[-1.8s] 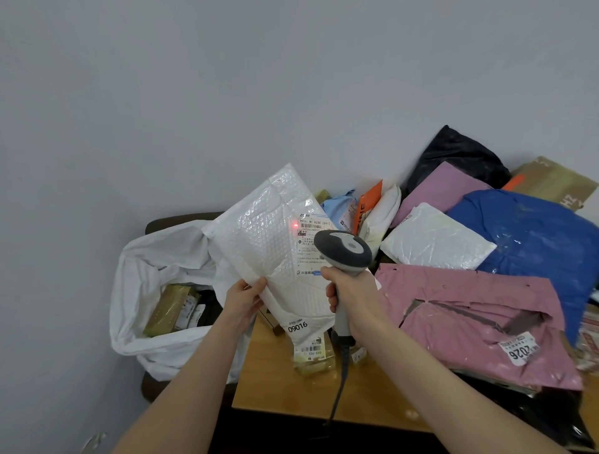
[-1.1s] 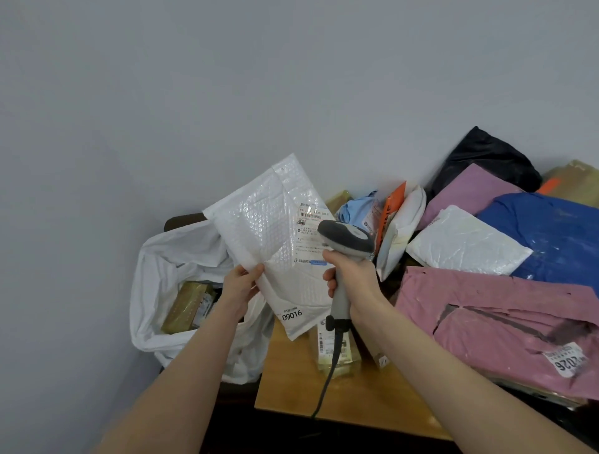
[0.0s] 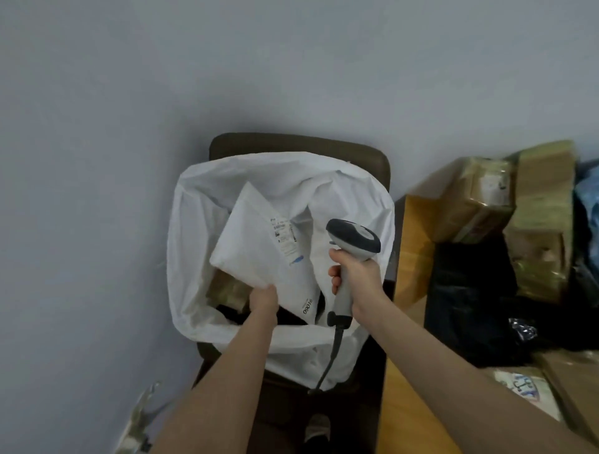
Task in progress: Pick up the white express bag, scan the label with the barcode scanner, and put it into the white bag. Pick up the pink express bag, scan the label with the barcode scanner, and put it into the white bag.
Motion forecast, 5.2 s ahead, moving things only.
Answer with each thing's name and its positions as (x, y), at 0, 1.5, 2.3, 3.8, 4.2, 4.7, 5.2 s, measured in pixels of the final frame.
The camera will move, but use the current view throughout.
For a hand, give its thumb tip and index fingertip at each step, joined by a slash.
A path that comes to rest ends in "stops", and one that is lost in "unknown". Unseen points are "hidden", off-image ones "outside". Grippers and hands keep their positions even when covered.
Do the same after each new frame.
white bubble mailer: (265, 251) (280, 291) stops
grey corded barcode scanner: (351, 255) (499, 390) outside outside outside outside outside
pink plastic express bag: outside outside outside (552, 241) (547, 234) (545, 200) (538, 136)
left hand: (275, 288)/(270, 290) (378, 324)/(375, 288) outside outside outside outside outside
right hand: (329, 255)/(331, 260) (469, 364)/(464, 386) outside outside outside outside outside

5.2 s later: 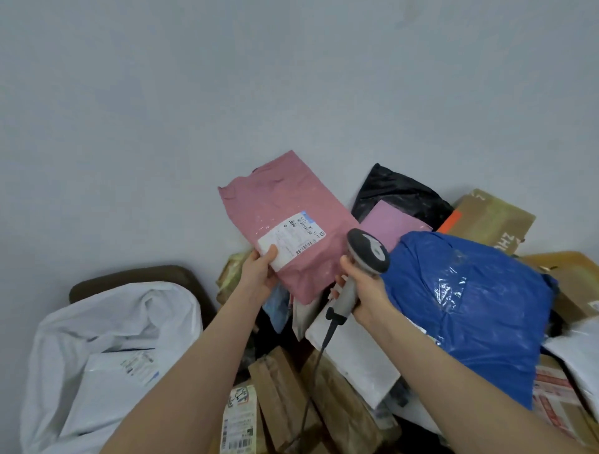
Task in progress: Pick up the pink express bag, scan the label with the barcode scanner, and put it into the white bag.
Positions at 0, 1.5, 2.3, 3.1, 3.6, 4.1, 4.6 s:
grey corded barcode scanner: (362, 266) (339, 251) (303, 275) (302, 277) (299, 281) (302, 284) (304, 286)
pink plastic express bag: (290, 225) (272, 241) (244, 235) (236, 235) (230, 236) (226, 241) (226, 242)
left hand: (278, 249)/(277, 245) (223, 252)/(216, 258) (211, 271)/(209, 270) (199, 272)/(195, 272) (191, 276)/(186, 276) (188, 284)/(182, 283) (187, 286)/(181, 285)
right hand: (336, 261)/(341, 263) (316, 259)/(325, 252) (284, 278)/(287, 282) (283, 282)/(290, 294) (277, 284)/(280, 292) (280, 294)/(283, 299) (283, 295)/(288, 305)

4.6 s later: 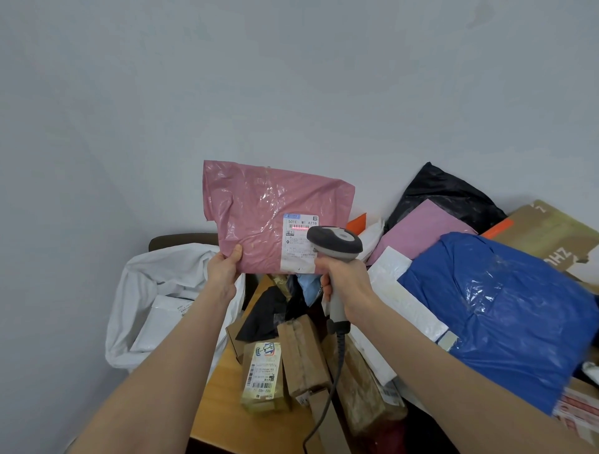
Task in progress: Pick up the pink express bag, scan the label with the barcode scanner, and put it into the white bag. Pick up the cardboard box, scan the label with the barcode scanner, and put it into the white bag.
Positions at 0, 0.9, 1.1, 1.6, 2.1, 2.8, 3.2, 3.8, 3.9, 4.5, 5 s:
grey corded barcode scanner: (335, 258) (267, 244) (229, 258) (211, 281) (253, 276) (318, 300) (364, 316) (401, 346) (405, 348) (384, 343) (361, 349)
pink plastic express bag: (276, 217) (196, 238) (161, 268) (169, 300) (171, 327) stops
flat cardboard box labeled 060: (328, 424) (328, 424) (328, 424) (328, 424) (328, 424) (328, 424) (328, 424) (328, 424) (328, 424) (328, 424) outside
left hand: (241, 245)/(236, 245) (169, 264)/(167, 269) (131, 291)/(134, 295) (144, 313)/(127, 314) (210, 285)/(211, 281) (285, 318)/(288, 318) (332, 355)/(337, 354) (360, 364)/(367, 362) (360, 363)/(368, 357) (337, 346)/(340, 338) (311, 406)/(341, 394)
right hand: (316, 262)/(318, 272) (248, 245)/(252, 251) (212, 262)/(217, 266) (199, 284)/(202, 287) (238, 270)/(240, 277) (303, 291)/(303, 300) (346, 304)/(346, 311) (382, 329)/(383, 337) (387, 332)/(388, 340) (366, 328)/(368, 337) (342, 334)/(345, 346)

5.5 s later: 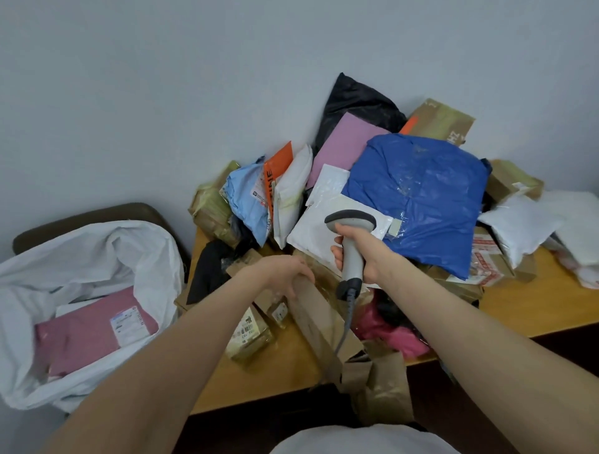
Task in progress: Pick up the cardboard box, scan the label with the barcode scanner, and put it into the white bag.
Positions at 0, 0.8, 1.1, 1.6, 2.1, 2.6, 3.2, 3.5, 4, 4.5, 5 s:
grey corded barcode scanner: (352, 238) (375, 164) (372, 186) (385, 240) (425, 286) (406, 339) (422, 332) (470, 305) (472, 252) (371, 226) (338, 215)
small taped cardboard box labeled 010: (385, 386) (385, 386) (385, 386) (385, 386) (377, 390) (373, 376) (388, 378) (421, 348) (427, 276) (308, 233) (277, 222)
flat cardboard box labeled 060: (325, 330) (299, 158) stops
left hand: (298, 296)/(316, 279) (278, 172)/(276, 181) (301, 191)/(299, 190) (345, 307)/(351, 302) (385, 369)/(364, 337) (370, 347)/(360, 345) (382, 347)/(357, 341) (396, 324)/(368, 306) (369, 254)/(348, 232) (270, 212)/(273, 202) (257, 216)/(259, 211)
right hand: (332, 227)/(335, 241) (357, 154)/(355, 162) (356, 180)/(357, 186) (367, 233)/(370, 237) (405, 275)/(406, 282) (388, 336)/(390, 336) (400, 328)/(401, 327) (445, 299)/(443, 299) (432, 249)/(441, 251) (338, 225)/(343, 225) (311, 223)/(320, 218)

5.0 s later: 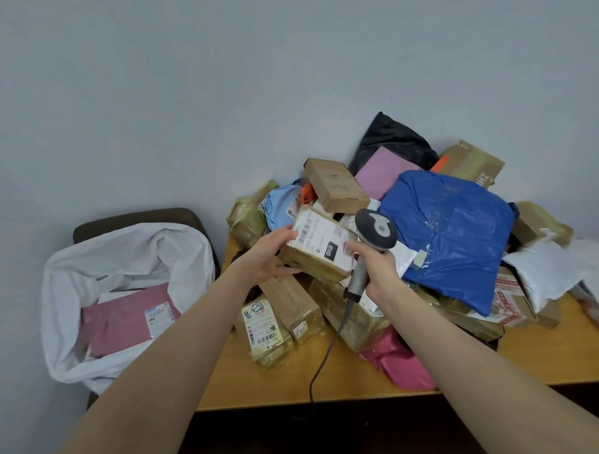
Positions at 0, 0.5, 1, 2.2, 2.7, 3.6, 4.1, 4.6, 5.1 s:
grey corded barcode scanner: (371, 243) (366, 251) (354, 275) (317, 280) (178, 253) (168, 268) (161, 272) (158, 263) (210, 250)
small taped cardboard box labeled 010: (320, 244) (323, 256) (307, 264) (270, 273) (137, 278) (166, 290) (173, 289) (171, 293) (171, 293)
left hand: (298, 236)/(299, 232) (317, 261)/(299, 239) (299, 257)/(279, 257) (257, 268)/(241, 271) (119, 276)/(108, 282) (162, 289)/(156, 285) (168, 303)/(170, 284) (141, 282)/(142, 268) (192, 251)/(195, 230)
right hand: (346, 248)/(354, 244) (343, 257)/(349, 254) (335, 279)/(335, 285) (295, 289)/(296, 293) (161, 256)/(162, 261) (157, 270)/(156, 273) (151, 275)/(150, 277) (147, 263)/(145, 267) (197, 245)/(197, 250)

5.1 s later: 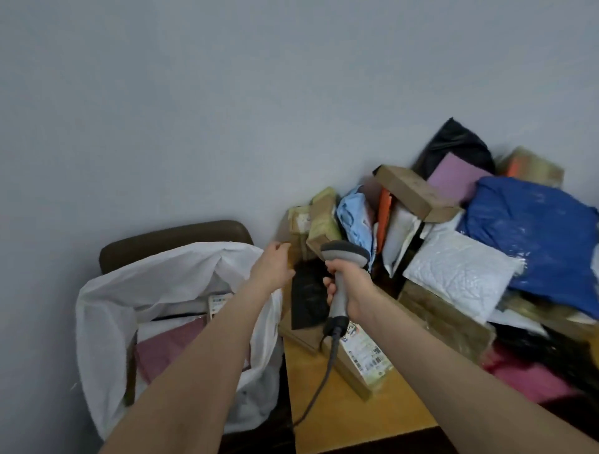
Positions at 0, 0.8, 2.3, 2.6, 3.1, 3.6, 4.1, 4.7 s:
grey corded barcode scanner: (343, 270) (525, 206) (485, 230) (501, 216) (504, 228) (469, 263) (436, 300) (395, 305)
flat cardboard box labeled 060: (416, 193) (412, 196) (366, 212) (369, 246) (382, 229) (346, 256) (334, 267) (306, 275)
left hand: (294, 270)/(288, 245) (452, 187)/(412, 196) (378, 220)/(374, 225) (376, 235)/(367, 229) (370, 249)/(355, 257) (346, 272)/(329, 267) (330, 288)/(313, 282) (299, 299)/(282, 296)
right hand: (325, 265)/(326, 270) (505, 203)/(506, 206) (464, 220)/(459, 231) (475, 211)/(482, 214) (476, 224)/(486, 227) (448, 271)/(449, 275) (417, 317)/(425, 327) (374, 324)/(385, 335)

